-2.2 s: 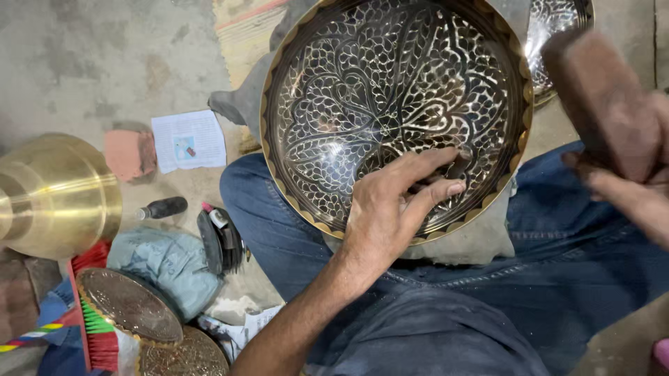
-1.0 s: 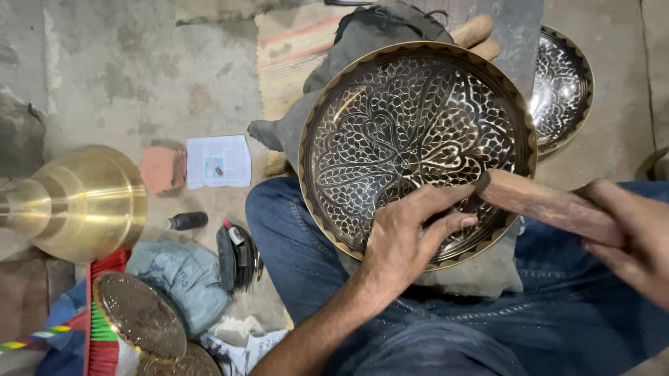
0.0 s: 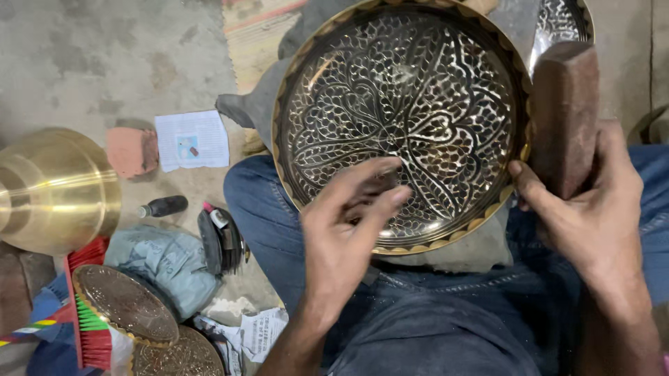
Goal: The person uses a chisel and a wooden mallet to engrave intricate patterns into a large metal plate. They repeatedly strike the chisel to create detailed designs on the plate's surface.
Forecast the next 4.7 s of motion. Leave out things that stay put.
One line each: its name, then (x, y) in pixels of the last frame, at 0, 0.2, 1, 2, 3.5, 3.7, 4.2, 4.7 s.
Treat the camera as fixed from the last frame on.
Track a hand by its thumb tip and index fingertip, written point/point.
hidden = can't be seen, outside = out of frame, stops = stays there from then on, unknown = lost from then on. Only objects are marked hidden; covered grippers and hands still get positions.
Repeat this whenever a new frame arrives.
wooden mallet: (565, 120) (551, 122) (521, 186) (555, 183) (549, 202) (611, 168) (565, 203) (523, 206)
small metal chisel: (385, 179) (438, 172) (451, 184) (455, 182) (458, 186) (462, 186) (460, 187) (456, 191)
left hand: (400, 199)/(391, 168) (444, 192)/(438, 157) (450, 205)/(450, 169) (448, 206)/(452, 171) (450, 209)/(457, 175) stops
right hand: (518, 170)/(561, 140) (511, 170)/(558, 139) (540, 229)/(548, 170) (550, 228)/(564, 189) (558, 237)/(581, 209) (557, 229)/(581, 214) (556, 241)/(564, 229) (554, 251)/(566, 212)

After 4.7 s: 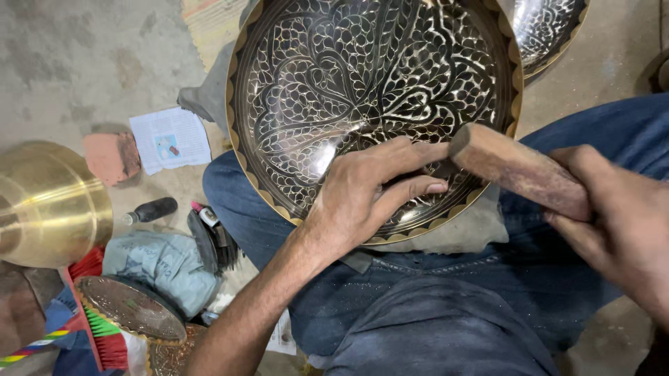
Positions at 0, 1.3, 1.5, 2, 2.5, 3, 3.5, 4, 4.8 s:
wooden mallet: (523, 172) (520, 124) (509, 128) (587, 84) (523, 139) (606, 90) (597, 97) (612, 94) (602, 129)
small metal chisel: (445, 167) (435, 140) (435, 146) (439, 145) (439, 147) (439, 144) (444, 143) stops
left hand: (439, 190)/(446, 150) (430, 164)/(431, 128) (432, 173)/(430, 132) (435, 173)/(435, 135) (437, 175)/(435, 134) (435, 172)/(437, 133) stops
right hand: (558, 216)/(569, 175) (538, 167)/(545, 106) (542, 164)/(537, 101) (562, 157)/(574, 112) (562, 172)/(563, 130) (562, 136)/(567, 116) (577, 172)/(567, 127) (563, 149)/(563, 117) (573, 178)/(579, 151)

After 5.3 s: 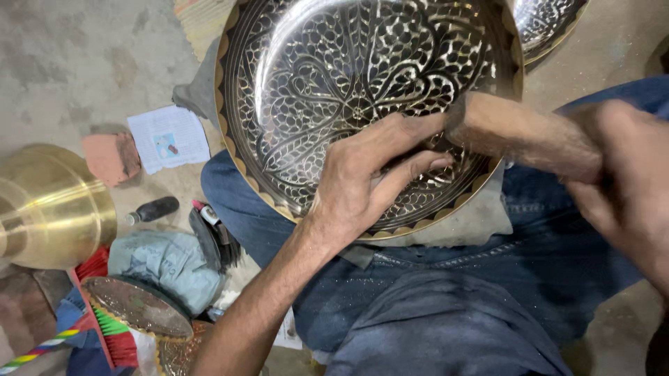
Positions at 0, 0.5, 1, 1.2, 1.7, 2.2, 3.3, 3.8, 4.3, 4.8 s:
large engraved black and brass plate: (369, 91) (369, 91) (369, 91) (369, 91) (369, 91) (369, 91) (369, 91) (369, 91) (369, 91) (366, 114)
wooden mallet: (526, 136) (562, 137) (612, 111) (617, 112) (544, 136) hidden hidden (611, 199) (575, 155) (516, 307)
small metal chisel: (444, 140) (452, 138) (455, 140) (456, 140) (458, 137) (456, 134) (458, 131) (455, 133) (413, 117) outside
left hand: (440, 163)/(442, 122) (442, 165)/(448, 121) (442, 164)/(448, 124) (440, 168)/(450, 125) (446, 165)/(450, 123) (441, 164)/(452, 121) (444, 161)/(456, 115) (443, 161)/(456, 115) (414, 142)/(416, 96) outside
right hand: (567, 171)/(579, 125) (569, 175)/(571, 123) (564, 172)/(573, 126) (565, 177)/(576, 133) (558, 170)/(575, 137) (578, 153)/(597, 117) (586, 157)/(603, 117) (598, 156)/(618, 115) (557, 194)/(588, 151) (463, 44)/(481, 0)

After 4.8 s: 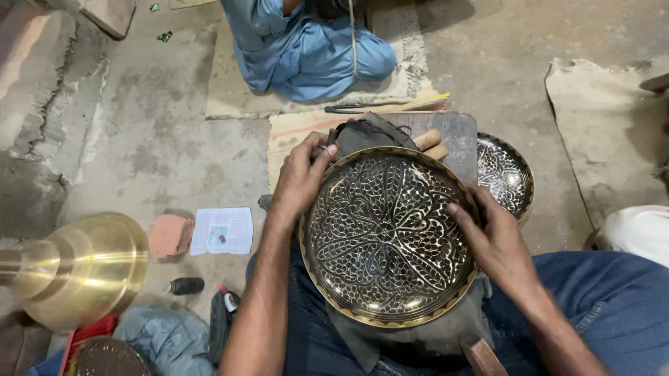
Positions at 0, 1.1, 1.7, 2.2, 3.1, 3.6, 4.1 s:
large engraved black and brass plate: (390, 236) (398, 240) (228, 263) (391, 228) (349, 223) (354, 235) (406, 215)
small metal chisel: (317, 154) (299, 182) hidden hidden (234, 216) (231, 227) (305, 185)
dark gray cloth: (418, 339) (418, 339) (392, 236) (404, 340) (397, 323) (397, 331) (392, 334)
left hand: (336, 147)/(334, 143) (321, 184)/(317, 171) (73, 237)/(103, 211) (290, 185)/(289, 173) (254, 199)/(251, 192) (252, 204)/(251, 198) (319, 175)/(318, 165)
right hand: (455, 210)/(466, 188) (494, 227)/(482, 199) (397, 183)/(406, 169) (433, 136)/(440, 114) (459, 309)/(468, 287) (470, 299)/(488, 267) (484, 253)/(496, 227)

